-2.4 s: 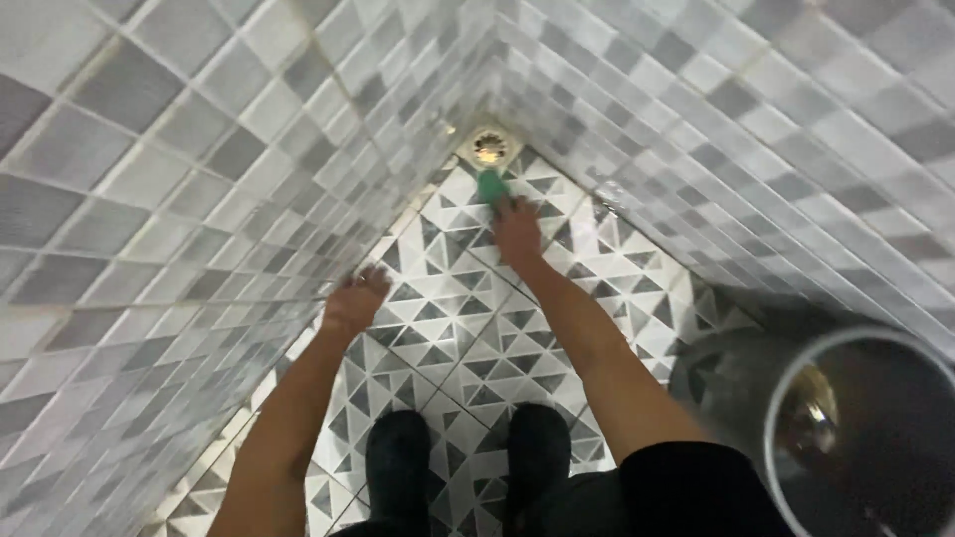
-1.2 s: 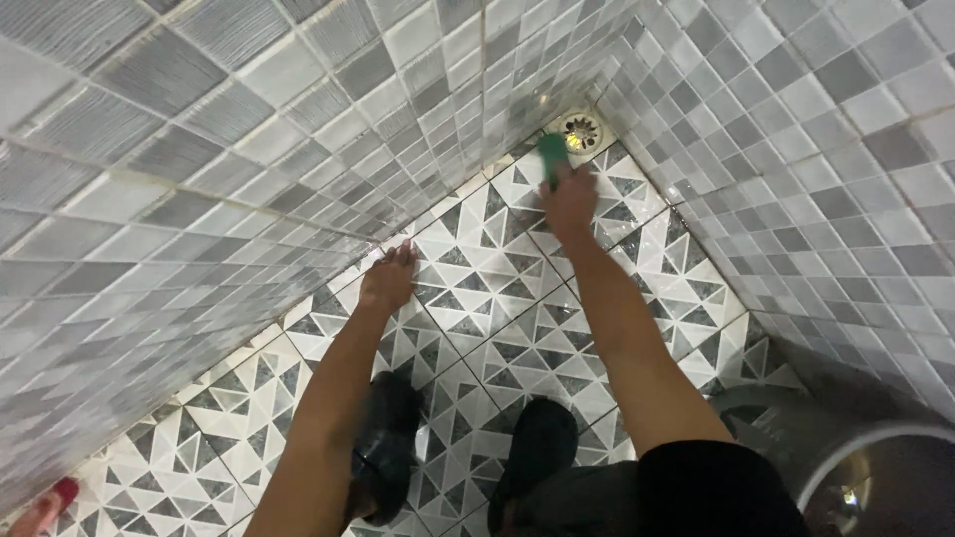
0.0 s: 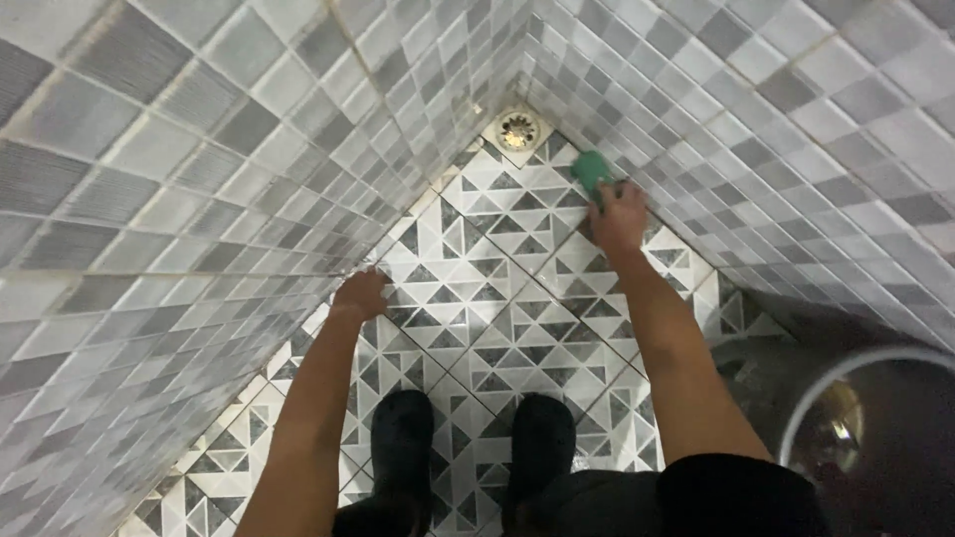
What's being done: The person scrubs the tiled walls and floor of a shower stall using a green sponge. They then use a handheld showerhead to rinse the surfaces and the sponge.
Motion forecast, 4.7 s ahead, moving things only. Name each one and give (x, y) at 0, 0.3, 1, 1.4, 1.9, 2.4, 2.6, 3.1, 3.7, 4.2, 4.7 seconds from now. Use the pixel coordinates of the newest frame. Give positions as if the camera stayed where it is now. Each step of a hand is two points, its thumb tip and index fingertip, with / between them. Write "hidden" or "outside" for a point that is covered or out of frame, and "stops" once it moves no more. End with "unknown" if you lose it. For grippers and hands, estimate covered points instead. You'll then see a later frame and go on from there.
green sponge: (592, 175) (508, 287) (578, 280) (719, 278) (627, 283) (525, 240) (571, 269) (629, 229) (442, 260) (389, 261) (402, 234)
left hand: (385, 298)/(388, 283) (417, 295)/(399, 284) (503, 285)/(519, 242) (524, 292)/(539, 249) (485, 279)/(488, 233) (476, 263)/(481, 224) (472, 284)/(481, 245) (464, 295)/(470, 257) (385, 328)/(379, 292) (360, 330)/(360, 300) (362, 329)/(364, 304)
right hand: (587, 205)/(599, 186) (539, 304)/(536, 288) (600, 312)/(595, 285) (694, 311)/(726, 288) (634, 306)/(640, 312) (553, 263)/(538, 240) (600, 280)/(586, 255) (625, 261)/(647, 238) (472, 271)/(460, 245) (425, 259)/(404, 243) (441, 231)/(446, 235)

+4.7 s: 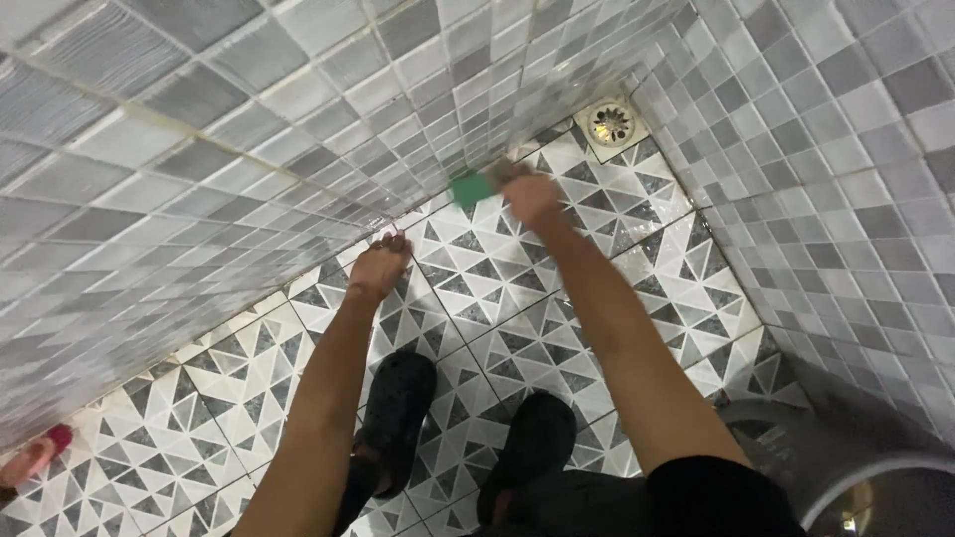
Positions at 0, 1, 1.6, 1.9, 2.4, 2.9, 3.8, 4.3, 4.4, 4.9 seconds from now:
green sponge: (475, 186) (507, 174) (482, 211) (584, 156) (656, 245) (529, 260) (577, 277) (727, 321) (702, 292) (689, 339)
left hand: (400, 270)/(409, 246) (400, 271)/(404, 245) (405, 270)/(407, 245) (402, 271)/(402, 253) (449, 229)/(449, 209) (504, 236)/(507, 232) (520, 251)/(539, 222) (511, 245)/(530, 224) (513, 243)/(529, 222) (529, 254)/(554, 231)
right hand: (514, 196)/(517, 201) (544, 189)/(546, 199) (533, 222)/(535, 208) (577, 196)/(595, 191) (648, 282)/(665, 260) (554, 279)/(551, 255) (604, 300)/(606, 280) (694, 344)/(724, 337) (678, 325)/(699, 312) (693, 370)/(706, 359)

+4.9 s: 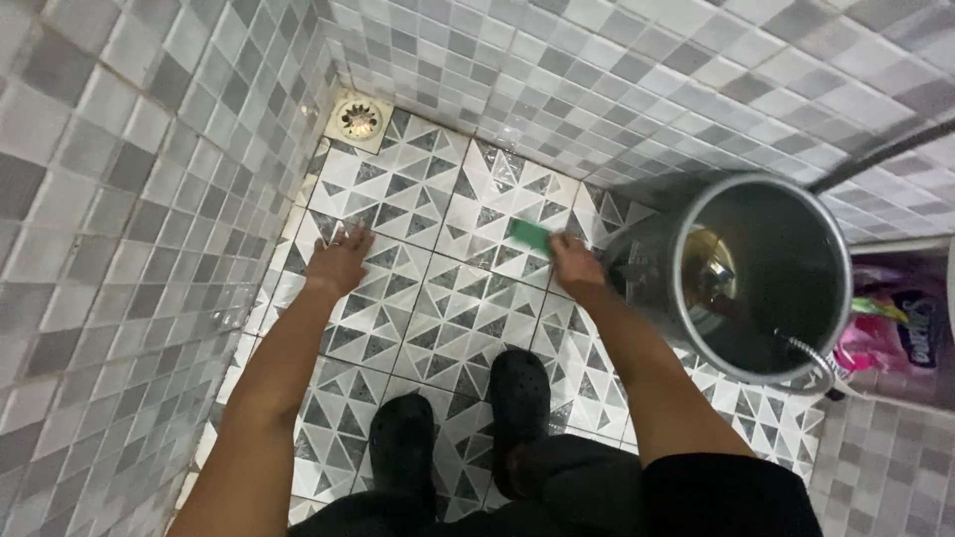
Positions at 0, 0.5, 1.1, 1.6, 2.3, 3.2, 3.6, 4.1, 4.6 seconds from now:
green sponge: (531, 236) (421, 175) (550, 176) (415, 128) (566, 181) (520, 218) (491, 179) (520, 236) (445, 268)
left hand: (364, 270)/(370, 237) (361, 279)/(367, 241) (353, 278)/(360, 243) (351, 284)/(361, 239) (345, 278)/(348, 237) (349, 282)/(350, 236) (344, 284)/(345, 238) (349, 274)/(346, 237) (374, 256)/(374, 219)
right hand: (551, 255)/(553, 240) (446, 218)/(441, 185) (550, 212)/(561, 188) (438, 164)/(432, 144) (567, 211)/(578, 192) (535, 251)/(537, 229) (481, 206)/(505, 196) (531, 261)/(540, 247) (466, 290)/(464, 267)

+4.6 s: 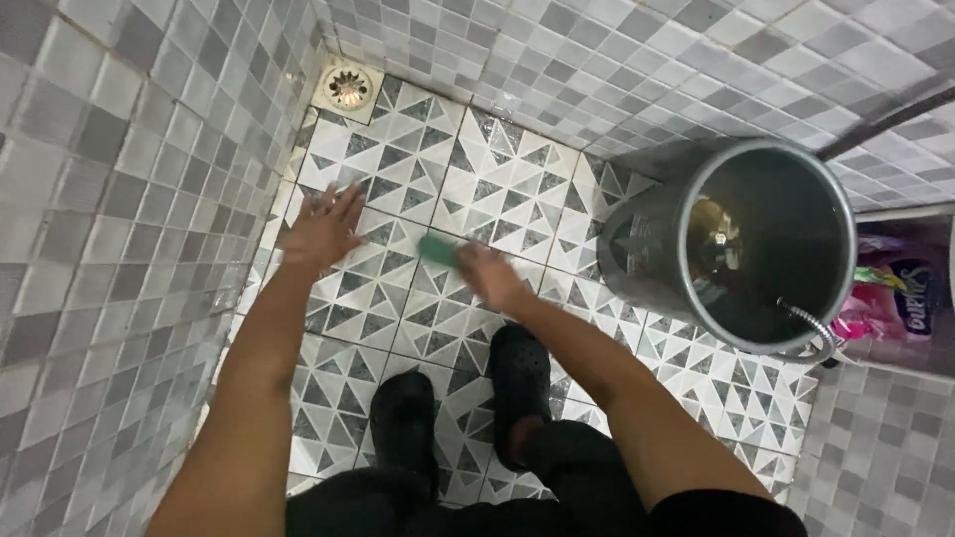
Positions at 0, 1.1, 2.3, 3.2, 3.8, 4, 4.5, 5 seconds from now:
green sponge: (439, 251) (492, 209) (479, 335) (490, 154) (378, 215) (394, 319) (487, 228) (506, 202)
left hand: (365, 239)/(363, 200) (378, 234)/(382, 203) (408, 233)/(413, 198) (342, 248)/(322, 207) (242, 373)/(233, 337) (278, 319)/(264, 294) (363, 324)/(358, 291) (369, 320)/(371, 292)
right hand: (461, 273)/(459, 249) (508, 245)/(510, 222) (497, 330)/(500, 324) (498, 180)/(501, 158) (397, 237)/(394, 217) (415, 324)/(407, 308) (508, 247)/(504, 215) (510, 235)/(523, 201)

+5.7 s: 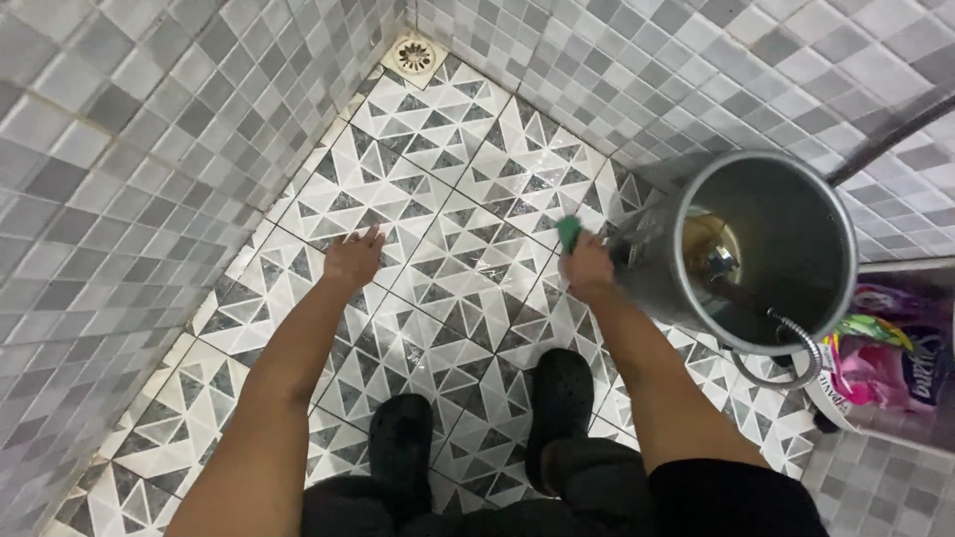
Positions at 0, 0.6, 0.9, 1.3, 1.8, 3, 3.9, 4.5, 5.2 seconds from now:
green sponge: (569, 233) (527, 272) (545, 214) (445, 305) (498, 190) (430, 247) (533, 213) stops
left hand: (375, 260)/(380, 236) (382, 268)/(388, 239) (370, 269)/(377, 244) (358, 270)/(364, 245) (356, 272)/(362, 245) (361, 282)/(361, 240) (588, 81)/(582, 71) (612, 64)/(603, 61) (594, 145)/(589, 140)
right hand: (559, 258)/(575, 237) (545, 292)/(540, 268) (535, 241)/(553, 220) (465, 319)/(447, 291) (495, 219)/(509, 199) (461, 250)/(442, 230) unknown

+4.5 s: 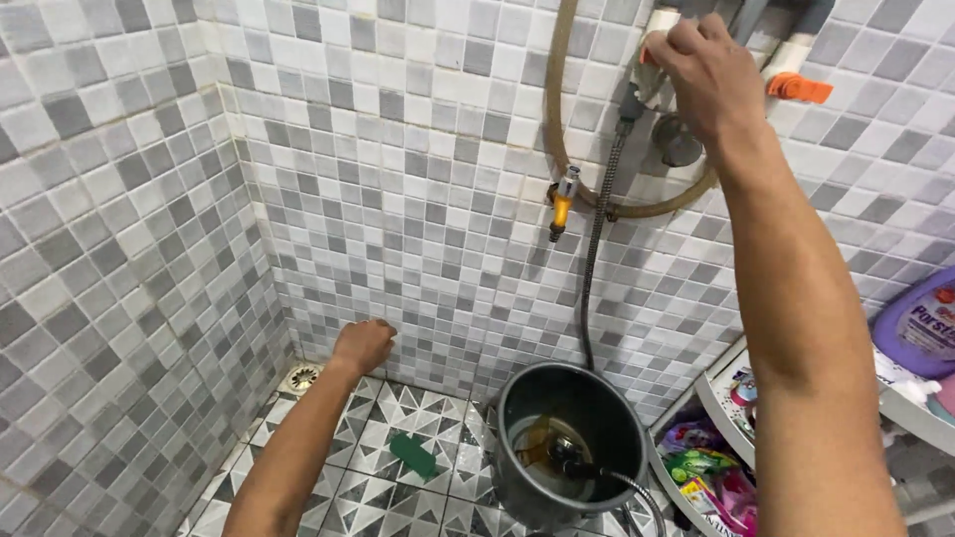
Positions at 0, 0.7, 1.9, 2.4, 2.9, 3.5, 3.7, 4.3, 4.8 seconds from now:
blue handheld showerhead with brown handle: (573, 462) (573, 462) (564, 434) (469, 365) (343, 486) (282, 457) (316, 404) (455, 331) (431, 351)
left hand: (390, 341)/(388, 340) (407, 386)/(405, 384) (416, 437)/(421, 436) (400, 349)/(405, 358) (320, 359)/(332, 367) (227, 430)/(224, 431) (219, 431)/(220, 431) (256, 453)/(259, 449) (232, 465)/(240, 462)
right hand: (677, 64)/(660, 50) (614, 175)/(617, 189) (566, 434)/(588, 438) (522, 377)/(511, 352) (415, 464)/(394, 442) (345, 452)/(335, 429) (364, 426)/(360, 403) (461, 383)/(464, 376) (418, 401)/(422, 408)

